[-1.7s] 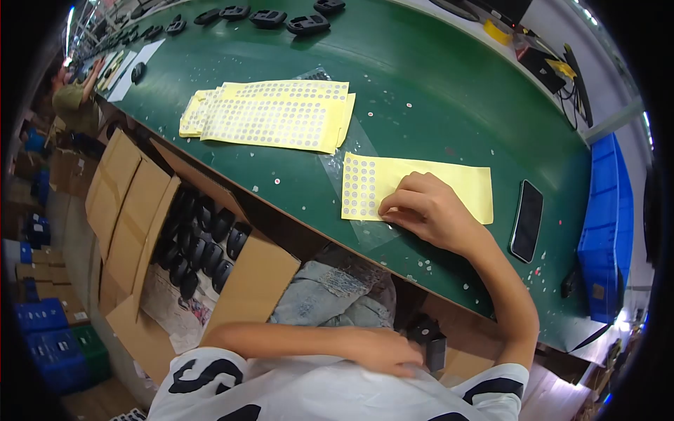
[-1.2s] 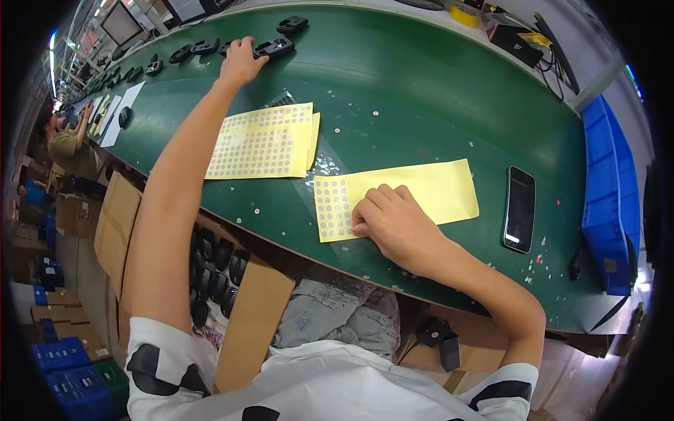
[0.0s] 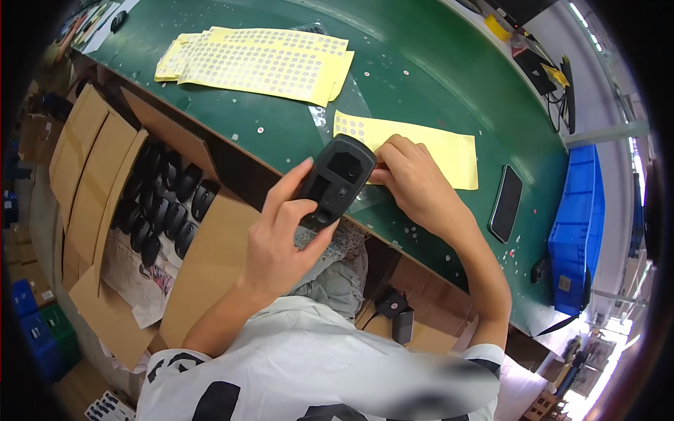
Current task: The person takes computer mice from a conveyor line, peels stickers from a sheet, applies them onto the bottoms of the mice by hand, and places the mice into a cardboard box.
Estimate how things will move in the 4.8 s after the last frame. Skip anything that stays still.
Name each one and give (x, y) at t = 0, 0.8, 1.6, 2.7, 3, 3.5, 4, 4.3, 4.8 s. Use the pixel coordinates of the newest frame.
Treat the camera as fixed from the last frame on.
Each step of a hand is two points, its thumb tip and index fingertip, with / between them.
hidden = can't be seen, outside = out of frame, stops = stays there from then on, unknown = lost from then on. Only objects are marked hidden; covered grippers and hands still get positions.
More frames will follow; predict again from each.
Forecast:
black computer mouse: (335, 181) (332, 183) (335, 180) (340, 178) (337, 180) (341, 179) (342, 177) (288, 207) (163, 264)
partly used yellow sticker sheet: (405, 154) (405, 154) (396, 154) (391, 158) stops
left hand: (324, 222)/(312, 205) (324, 222)/(313, 206) (321, 224)/(320, 208) (321, 216)/(321, 206) (323, 219)/(325, 204) (328, 217)/(330, 202) (328, 213)/(326, 199) (286, 245)/(269, 224) (155, 274)/(160, 280)
right hand: (373, 174)/(379, 170) (383, 187)/(381, 180) (383, 192)/(382, 187) (391, 183)/(393, 182) (366, 196)/(368, 194) (360, 196)/(363, 195) (359, 190)/(370, 171) (400, 156)/(404, 154) (396, 179)/(393, 169)

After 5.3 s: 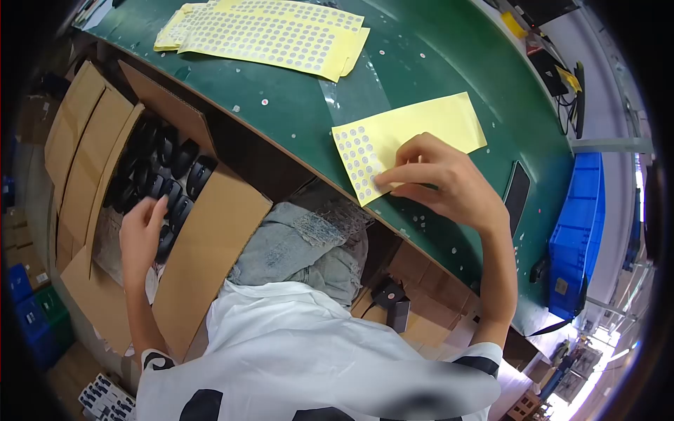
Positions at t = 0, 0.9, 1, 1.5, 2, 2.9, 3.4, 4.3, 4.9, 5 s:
black computer mouse: outside outside outside outside outside outside (384, 145) (359, 158) (124, 235) (120, 243)
partly used yellow sticker sheet: (410, 142) (421, 163) (421, 163) (421, 162) (427, 156) stops
left hand: (160, 205)/(159, 219) (355, 154)/(371, 141) (355, 152)/(373, 140) (357, 153)/(371, 141) (401, 36)/(408, 20) outside (364, 188)/(364, 174) (341, 208)/(336, 193) (109, 254)/(122, 244) (109, 259)/(119, 250)
right hand: (402, 191)/(382, 182) (393, 191)/(382, 182) (391, 188)/(383, 182) (393, 178)/(393, 173) (410, 150)/(411, 153) (419, 143)/(419, 144) (421, 158)/(421, 155) (400, 155)/(403, 145) (396, 191)/(389, 185) (394, 188)/(389, 183)

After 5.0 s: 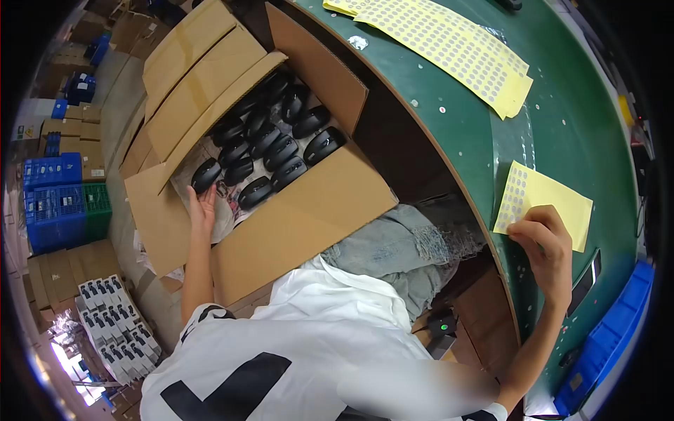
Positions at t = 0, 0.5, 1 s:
left hand: (187, 185)/(201, 181) (194, 144)/(199, 147) (240, 133)/(249, 140)

